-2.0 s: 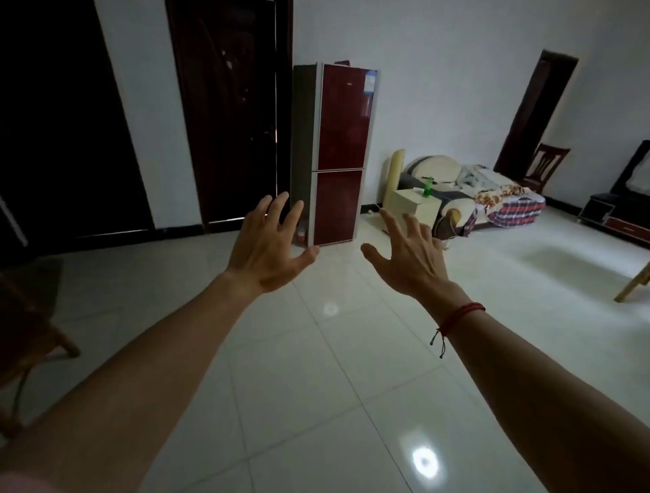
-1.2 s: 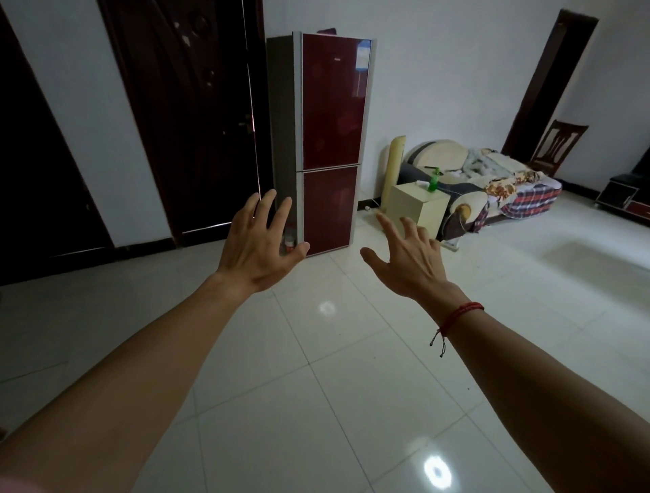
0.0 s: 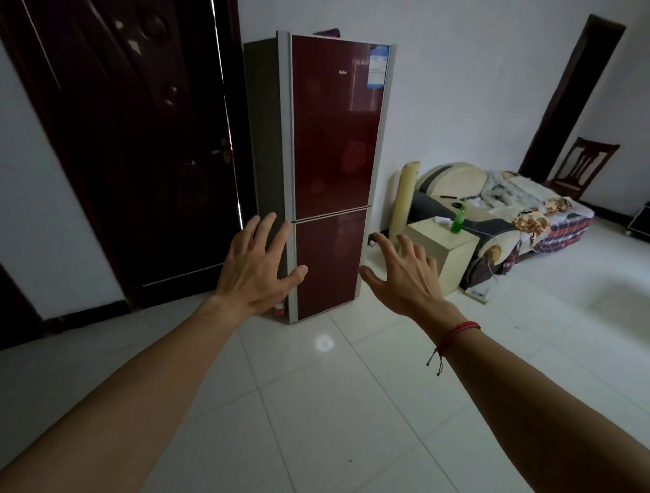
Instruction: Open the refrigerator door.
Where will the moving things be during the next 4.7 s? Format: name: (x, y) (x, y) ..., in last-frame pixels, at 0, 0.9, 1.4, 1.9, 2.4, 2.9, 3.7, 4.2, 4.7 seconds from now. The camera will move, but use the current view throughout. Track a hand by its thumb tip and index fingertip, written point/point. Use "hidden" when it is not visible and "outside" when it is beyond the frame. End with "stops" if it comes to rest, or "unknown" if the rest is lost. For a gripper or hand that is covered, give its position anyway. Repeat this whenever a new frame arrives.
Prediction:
dark red upper refrigerator door: (336, 132) (336, 132) (336, 132) (336, 132) (336, 132) (338, 122) (341, 121) (354, 125) (385, 133)
left hand: (304, 264)/(285, 223) (308, 178)/(293, 161) (291, 157)/(280, 144) (290, 144)/(280, 131) (290, 130)/(275, 118) (284, 118)/(278, 118) (296, 126)/(290, 120) (332, 138)/(330, 128) (368, 145)/(372, 138)
right hand: (359, 266)/(376, 231) (336, 183)/(343, 164) (314, 160)/(321, 144) (307, 147)/(314, 132) (306, 143)/(313, 126) (296, 145)/(305, 126) (302, 154)/(315, 131) (321, 156)/(344, 136) (368, 163)/(380, 149)

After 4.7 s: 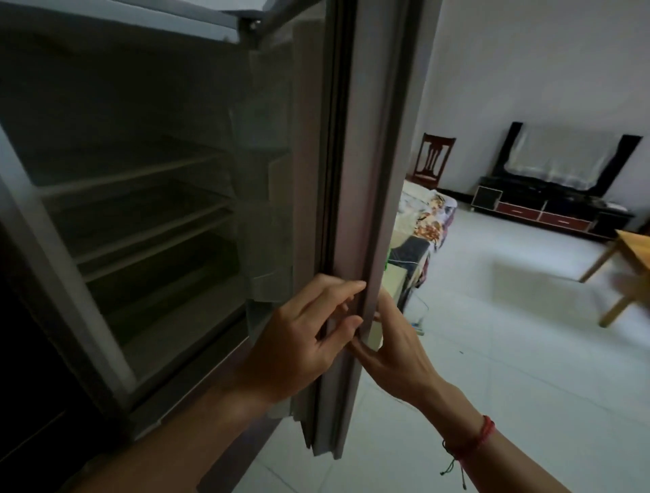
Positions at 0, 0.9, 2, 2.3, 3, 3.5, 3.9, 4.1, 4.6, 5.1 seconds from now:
dark red upper refrigerator door: (325, 208) (355, 203) (356, 178) (356, 176) (361, 172) (383, 187) stops
left hand: (358, 315)/(359, 283) (375, 293)/(385, 256) (411, 245)/(425, 210) (414, 237)/(424, 205) (414, 217)/(404, 193) (329, 210)/(310, 180) (221, 207)/(194, 164) (179, 209)/(144, 166) (210, 216)/(178, 175) (304, 218)/(285, 184)
right hand: (343, 327)/(357, 277) (450, 285)/(488, 250) (456, 223)/(470, 197) (452, 217)/(464, 192) (446, 194)/(467, 182) (365, 196)/(381, 171) (274, 201)/(290, 162) (242, 207)/(257, 160) (265, 204)/(278, 158) (349, 219)/(368, 179)

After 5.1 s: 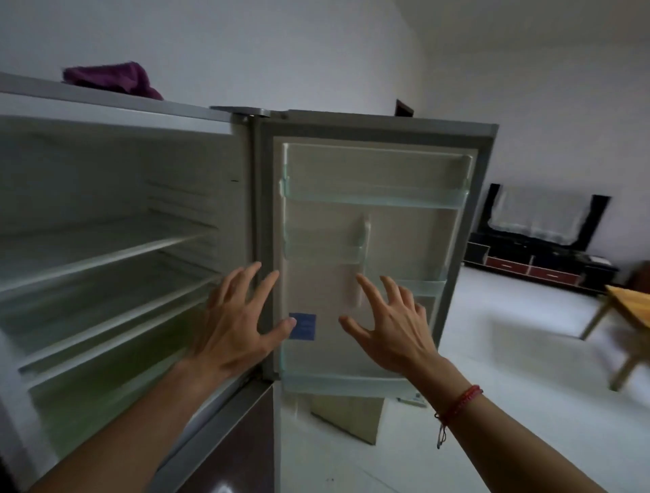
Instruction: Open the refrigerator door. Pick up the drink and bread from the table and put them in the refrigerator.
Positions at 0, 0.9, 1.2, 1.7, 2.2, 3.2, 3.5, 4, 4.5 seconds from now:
left hand: (291, 318)/(272, 275) outside/(623, 386) outside outside outside outside outside outside outside
right hand: (341, 314)/(360, 269) outside outside outside outside outside outside outside outside

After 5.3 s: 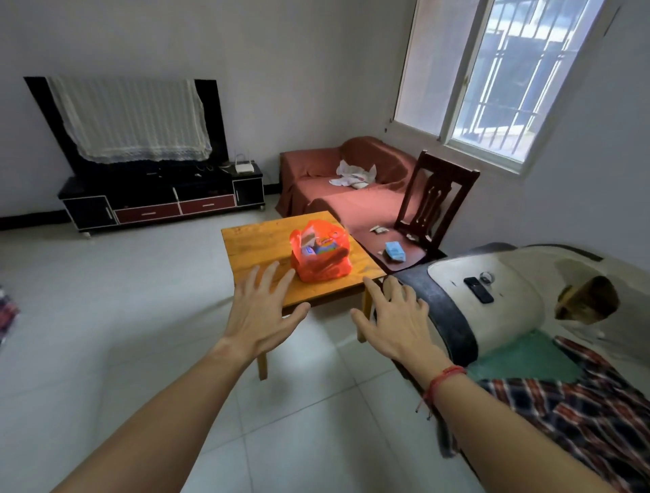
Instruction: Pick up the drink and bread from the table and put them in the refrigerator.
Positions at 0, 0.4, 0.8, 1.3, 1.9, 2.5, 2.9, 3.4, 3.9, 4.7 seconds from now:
lilac and blue drink can: (308, 250) (308, 250) (308, 250) (308, 250) (308, 250) (308, 250) (311, 249) (311, 257) (312, 256) (307, 194)
packaged brown bread: (308, 239) (308, 239) (308, 239) (308, 239) (308, 239) (308, 239) (308, 239) (307, 239) (309, 234) (323, 167)
left hand: (308, 300)/(291, 270) (306, 254)/(293, 237) (307, 227)/(296, 216) (310, 215)/(300, 207) (308, 214)/(298, 212) (317, 233)/(312, 230) (317, 244)/(307, 246) (319, 251)/(301, 254) (318, 251)/(303, 253) (314, 194)/(304, 186)
right hand: (354, 307)/(368, 276) (340, 262)/(350, 241) (331, 229)/(341, 212) (331, 216)/(336, 203) (324, 215)/(328, 206) (318, 220)/(322, 214) (314, 230)/(321, 231) (310, 237)/(318, 239) (311, 233)/(315, 231) (329, 173)/(329, 164)

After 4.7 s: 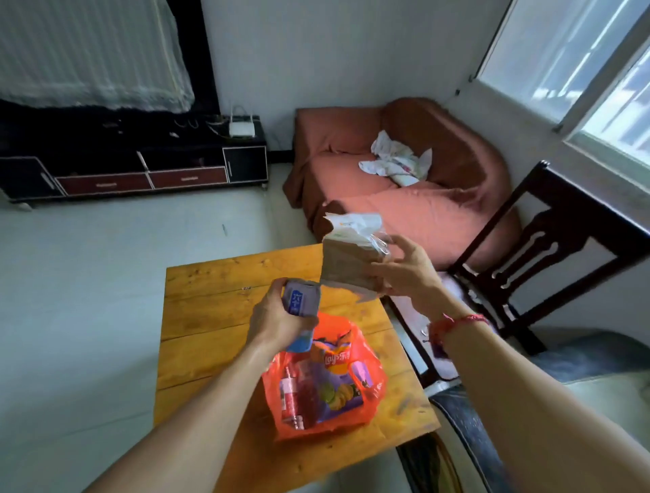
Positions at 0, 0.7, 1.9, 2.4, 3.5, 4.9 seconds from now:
lilac and blue drink can: (300, 313) (261, 83) hidden hidden hidden hidden
packaged brown bread: (351, 259) (413, 73) outside hidden hidden hidden
left hand: (319, 319)/(296, 285) (280, 108)/(252, 6) unknown
right hand: (364, 271)/(368, 244) (431, 114)/(446, 53) outside unknown

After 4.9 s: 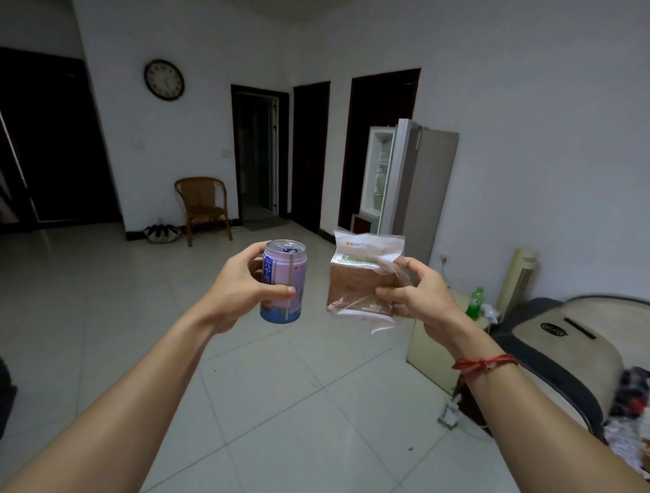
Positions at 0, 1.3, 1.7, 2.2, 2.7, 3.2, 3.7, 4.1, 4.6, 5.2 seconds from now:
lilac and blue drink can: (283, 282) (304, 189) (304, 183) (304, 173) (316, 172) (332, 166) (350, 161) (362, 160) (379, 156) (391, 154)
packaged brown bread: (365, 282) (335, 190) (331, 187) (325, 178) (337, 174) (353, 170) (366, 165) (378, 162) (393, 156) (403, 157)
left hand: (293, 293)/(287, 250) (309, 193)/(305, 177) (308, 187)/(305, 174) (306, 177)/(304, 166) (318, 174)/(316, 166) (333, 169)/(333, 161) (349, 164)/(352, 157) (362, 163)/(365, 156) (380, 158)/(382, 152) (392, 156)/(393, 150)
right hand: (376, 294)/(382, 270) (340, 196)/(343, 187) (335, 190)/(337, 184) (328, 180)/(330, 174) (338, 177)/(341, 172) (354, 172)/(358, 168) (367, 167)/(370, 163) (378, 164)/(382, 159) (393, 158)/(397, 153) (404, 158)/(408, 152)

